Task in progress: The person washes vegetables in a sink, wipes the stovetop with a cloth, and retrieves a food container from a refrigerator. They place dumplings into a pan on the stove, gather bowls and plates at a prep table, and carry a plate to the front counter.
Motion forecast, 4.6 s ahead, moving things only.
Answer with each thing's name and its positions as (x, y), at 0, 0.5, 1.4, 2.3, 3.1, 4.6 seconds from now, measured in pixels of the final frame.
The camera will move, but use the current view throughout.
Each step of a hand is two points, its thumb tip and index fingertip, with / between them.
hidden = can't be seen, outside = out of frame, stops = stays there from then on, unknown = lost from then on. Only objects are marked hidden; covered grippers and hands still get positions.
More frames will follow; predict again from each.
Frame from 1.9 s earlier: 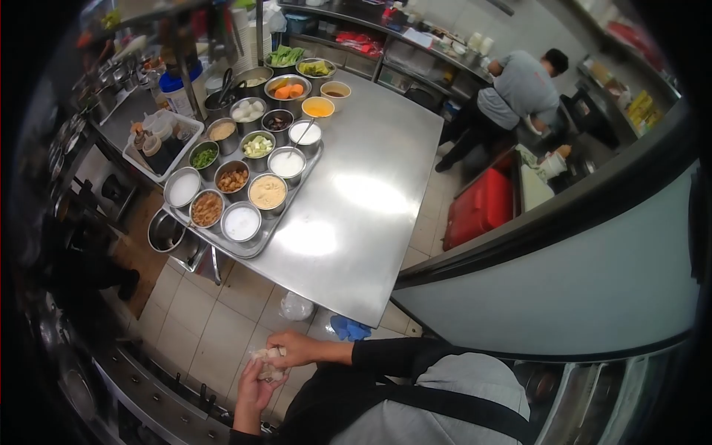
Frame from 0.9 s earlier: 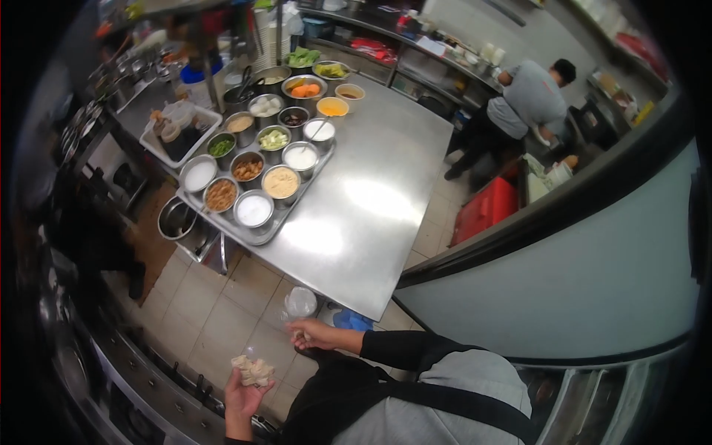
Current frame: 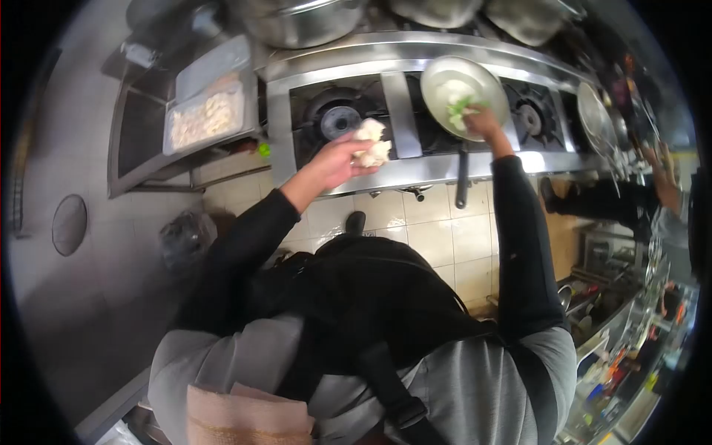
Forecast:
handful of pale dumplings: (372, 145) (415, 147) (451, 116) (460, 122) (361, 116) hidden
translucent plastic lid: (211, 67) (211, 67) (211, 67) (211, 67) (211, 67) (201, 107)
left hand: (369, 143)/(372, 135) (416, 144)/(419, 138) (447, 122)/(442, 115) (455, 112)/(458, 117) (357, 110)/(364, 104) (158, 123)/(158, 121)
right hand: (464, 118)/(465, 108) (432, 131)/(424, 129) (458, 121)/(455, 105) (478, 122)/(468, 110) (471, 121)/(471, 113) (214, 97)/(228, 88)

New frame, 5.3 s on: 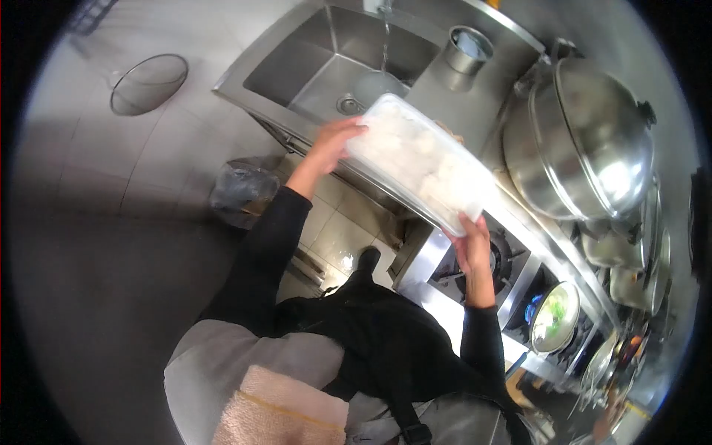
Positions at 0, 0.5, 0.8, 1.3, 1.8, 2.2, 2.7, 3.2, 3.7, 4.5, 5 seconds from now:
clear plastic food container: (417, 165) (459, 328) outside hidden hidden outside outside hidden hidden hidden hidden
translucent plastic lid: (423, 159) (458, 258) outside hidden hidden hidden hidden hidden hidden hidden hidden
gray refrigerator door: outside outside outside outside outside outside outside (196, 381) (163, 360) hidden hidden
left hand: (361, 128)/(364, 123) (392, 390)/(373, 322) outside unknown
right hand: (464, 215)/(463, 204) (523, 300)/(507, 282) (469, 432)/(440, 420) unknown

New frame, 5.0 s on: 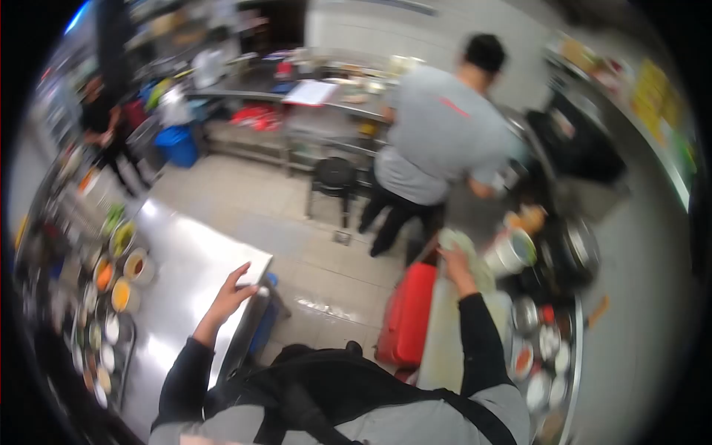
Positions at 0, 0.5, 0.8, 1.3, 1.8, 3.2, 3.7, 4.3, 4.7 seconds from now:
left hand: (254, 289)/(248, 266) (216, 236)/(207, 230) (214, 188)/(203, 186) (198, 183)/(191, 188) (171, 156)/(169, 162) (166, 149)/(174, 155) (166, 134)/(172, 138) stops
right hand: (449, 265)/(441, 252) (425, 236)/(424, 229) (327, 217)/(325, 212) (286, 168)/(287, 170) (287, 160)/(290, 161) (109, 203)/(107, 205) unknown

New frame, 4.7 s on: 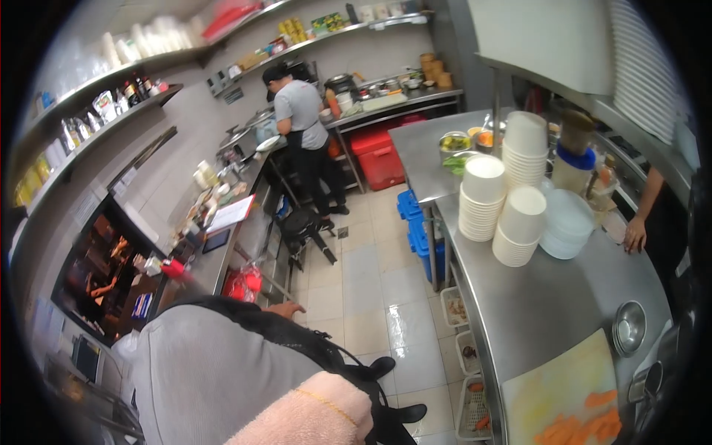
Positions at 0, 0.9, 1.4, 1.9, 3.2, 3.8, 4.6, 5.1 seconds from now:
deep white bowl: hidden hidden (468, 427) (416, 262) (457, 123) stops
flat white plate: hidden hidden hidden hidden hidden (571, 213) (546, 222) (395, 149)
flat white plate: hidden hidden hidden hidden hidden hidden (546, 225) (395, 150)
left hand: (296, 330)/(303, 310) (315, 331)/(321, 312) (362, 329)/(368, 318) (369, 223)/(375, 226) (429, 137)/(427, 139) (303, 226)/(297, 224) (358, 185)/(364, 192) (378, 145)/(385, 152)

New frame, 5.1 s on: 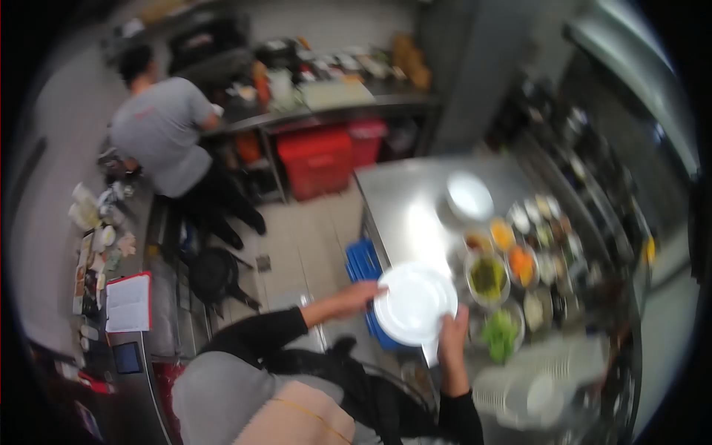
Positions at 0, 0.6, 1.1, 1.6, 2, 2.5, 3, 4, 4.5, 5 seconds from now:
deep white bowl: (469, 197) (468, 195) (492, 187) stops
flat white plate: (415, 303) (368, 230) (383, 205) (398, 183) (406, 184) (423, 205) (417, 215) stops
flat white plate: (415, 306) (365, 227) (379, 197) (392, 172) (397, 177) (419, 163) (454, 194) stops
left hand: (384, 289)/(390, 293) (349, 221)/(352, 221) (369, 192)/(370, 197) (386, 169)/(386, 173) (395, 168)/(394, 175) (412, 153)/(411, 162) (447, 176)/(441, 180) (312, 280)/(306, 263) (262, 327)/(249, 313) (306, 288)/(297, 273)
right hand: (446, 318)/(450, 306) (454, 202)/(455, 202) (484, 190)/(485, 191) (419, 190)/(425, 195) (422, 195)/(430, 199) (440, 215)/(444, 220) (427, 227)/(432, 234) (556, 353)/(559, 348) (551, 355)/(554, 348) outside

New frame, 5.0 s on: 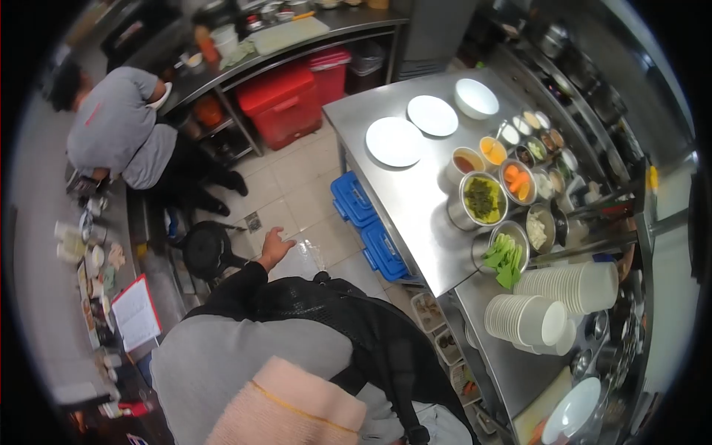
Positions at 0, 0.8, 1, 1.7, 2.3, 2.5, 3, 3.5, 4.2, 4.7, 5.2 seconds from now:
white rimmed serving plate: (572, 411) (326, 185) (304, 226) (233, 387) (201, 401) (183, 403) (171, 410) (177, 403) (173, 409) (169, 417) (172, 410)
left hand: (293, 242)/(281, 228) (234, 310)/(232, 313) unknown
right hand: (569, 427)/(574, 421) (336, 194)/(334, 188) unknown

